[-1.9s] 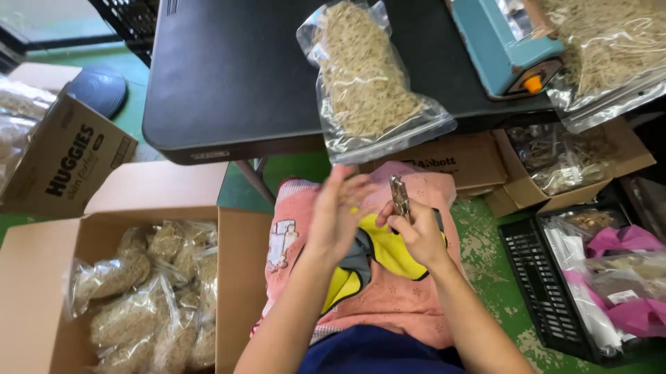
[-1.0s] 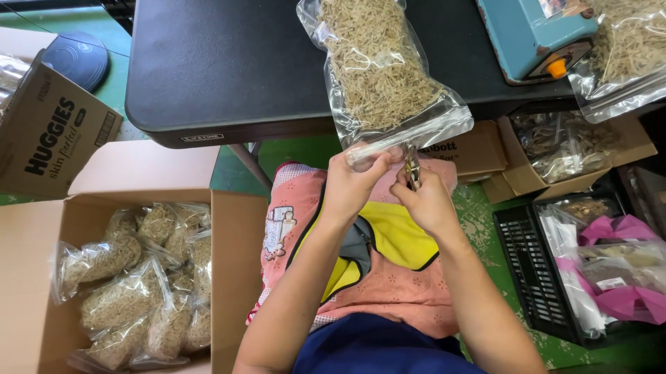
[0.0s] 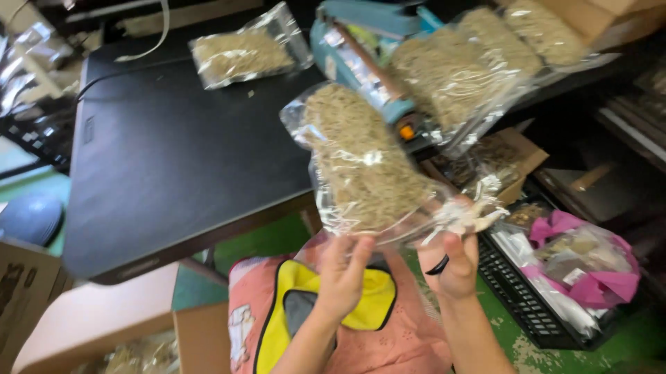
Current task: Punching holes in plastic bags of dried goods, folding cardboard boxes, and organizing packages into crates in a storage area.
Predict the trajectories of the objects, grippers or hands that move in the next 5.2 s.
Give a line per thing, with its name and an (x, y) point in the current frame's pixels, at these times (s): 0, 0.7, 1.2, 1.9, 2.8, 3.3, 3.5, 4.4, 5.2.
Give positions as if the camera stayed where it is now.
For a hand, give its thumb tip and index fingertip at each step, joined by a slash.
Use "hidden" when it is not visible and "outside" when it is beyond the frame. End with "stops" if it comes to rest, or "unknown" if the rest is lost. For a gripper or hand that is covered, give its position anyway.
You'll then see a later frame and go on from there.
clear zip bag of dried shreds: (366, 166) (442, 82) (446, 90) stops
clear zip bag of dried shreds: (248, 54) (248, 54) (248, 54) (248, 54) (262, 114) (265, 158) (269, 157) stops
metal hole punch pliers: (463, 223) (542, 105) (349, 120) (282, 81) (292, 175) (339, 227) (338, 226) (323, 225) (320, 223)
left hand: (368, 241)/(372, 245) (502, 106)/(474, 81) (340, 114)/(343, 107) (284, 96)/(274, 80) (292, 193)/(284, 177) (279, 226)/(295, 225) (301, 205)/(303, 205) (299, 214)/(300, 211) (303, 213)/(303, 210)
right hand: (450, 235)/(452, 201) (526, 93)/(527, 91) (332, 141)/(330, 144) (280, 90)/(292, 84) (292, 190)/(308, 188) (327, 244)/(322, 215) (324, 244)/(319, 243) (316, 243)/(323, 247) (314, 247)/(323, 245)

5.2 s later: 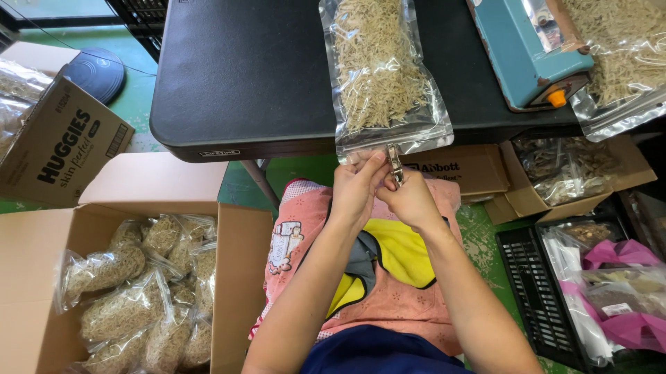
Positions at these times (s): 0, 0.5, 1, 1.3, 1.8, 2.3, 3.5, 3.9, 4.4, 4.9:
clear zip bag of dried shreds: (383, 77) (386, 78) (444, 133) (633, 157) outside outside hidden hidden hidden hidden
metal hole punch pliers: (396, 171) (412, 185) (516, 200) (657, 259) outside (647, 182) (455, 200) (445, 209) (436, 211) (436, 219)
left hand: (386, 154)/(385, 151) (382, 137)/(383, 148) (423, 190)/(427, 190) (581, 243)/(601, 233) outside outside (429, 150)/(463, 155) (410, 160)/(447, 154) (403, 162)/(440, 149) (413, 168)/(446, 156)
right hand: (380, 193)/(392, 194) (399, 205)/(403, 198) (502, 197)/(499, 185) (613, 239)/(656, 212) outside (656, 183)/outside (445, 212)/(445, 173) (448, 220)/(426, 183) (446, 227)/(419, 181) (458, 233)/(424, 190)

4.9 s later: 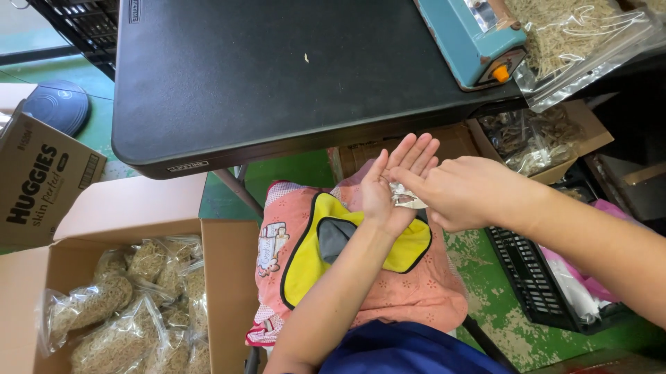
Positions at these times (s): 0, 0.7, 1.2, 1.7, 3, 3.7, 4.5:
metal hole punch pliers: (412, 197) (414, 196) (404, 194) (412, 191) (394, 187) (382, 134) (384, 135)
left hand: (385, 152)/(414, 135) (389, 154)/(416, 140) (380, 154)/(407, 136) (374, 146)/(387, 148) (371, 147)/(396, 136) (368, 142)/(385, 141) (361, 132)/(370, 134)
right hand: (434, 207)/(397, 171) (433, 211)/(397, 174) (430, 205)/(390, 173) (429, 208)/(380, 181) (414, 200)/(382, 164) (389, 150)/(366, 116) (393, 149)/(373, 115)

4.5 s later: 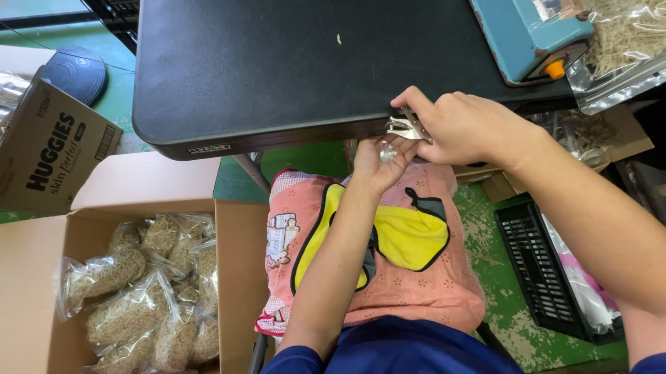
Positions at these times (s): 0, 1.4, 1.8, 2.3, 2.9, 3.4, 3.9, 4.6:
metal hole punch pliers: (414, 128) (453, 198) (438, 202) (434, 209) (428, 66) (434, 70) stops
yellow and gray cloth: (375, 234) (375, 234) (375, 234) (375, 234) (375, 234) (384, 249) (371, 183) (351, 80)
pink patterned apron: (383, 280) (383, 280) (383, 280) (383, 280) (383, 280) (383, 280) (383, 280) (435, 253)
small pile of punched plastic bits: (387, 154) (401, 190) (411, 190) (410, 205) (374, 189) (355, 185) (312, 185) (402, 155)
left hand: (386, 122)/(395, 125) (405, 153)/(430, 141) (423, 156)/(454, 147) (421, 164)/(454, 153) (375, 160)/(383, 159) (353, 152)/(372, 139) (301, 147)/(317, 126) (398, 118)/(422, 109)
right hand: (423, 144)/(405, 106) (451, 230)/(409, 175) (461, 227)/(438, 190) (465, 222)/(411, 197) (425, 90)/(416, 36) (354, 263)/(350, 230) unknown

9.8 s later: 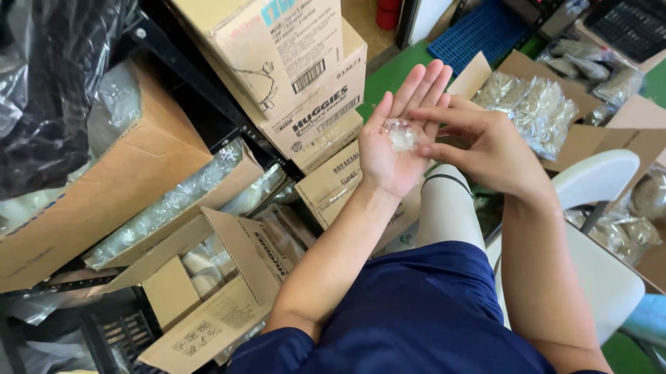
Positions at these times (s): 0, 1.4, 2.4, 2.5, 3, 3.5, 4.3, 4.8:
small pile of punched plastic bits: (402, 136) outside outside outside outside outside outside outside
left hand: (390, 92)/(424, 66) outside outside outside outside outside outside outside
right hand: (420, 150)/(408, 113) outside outside outside outside outside outside outside

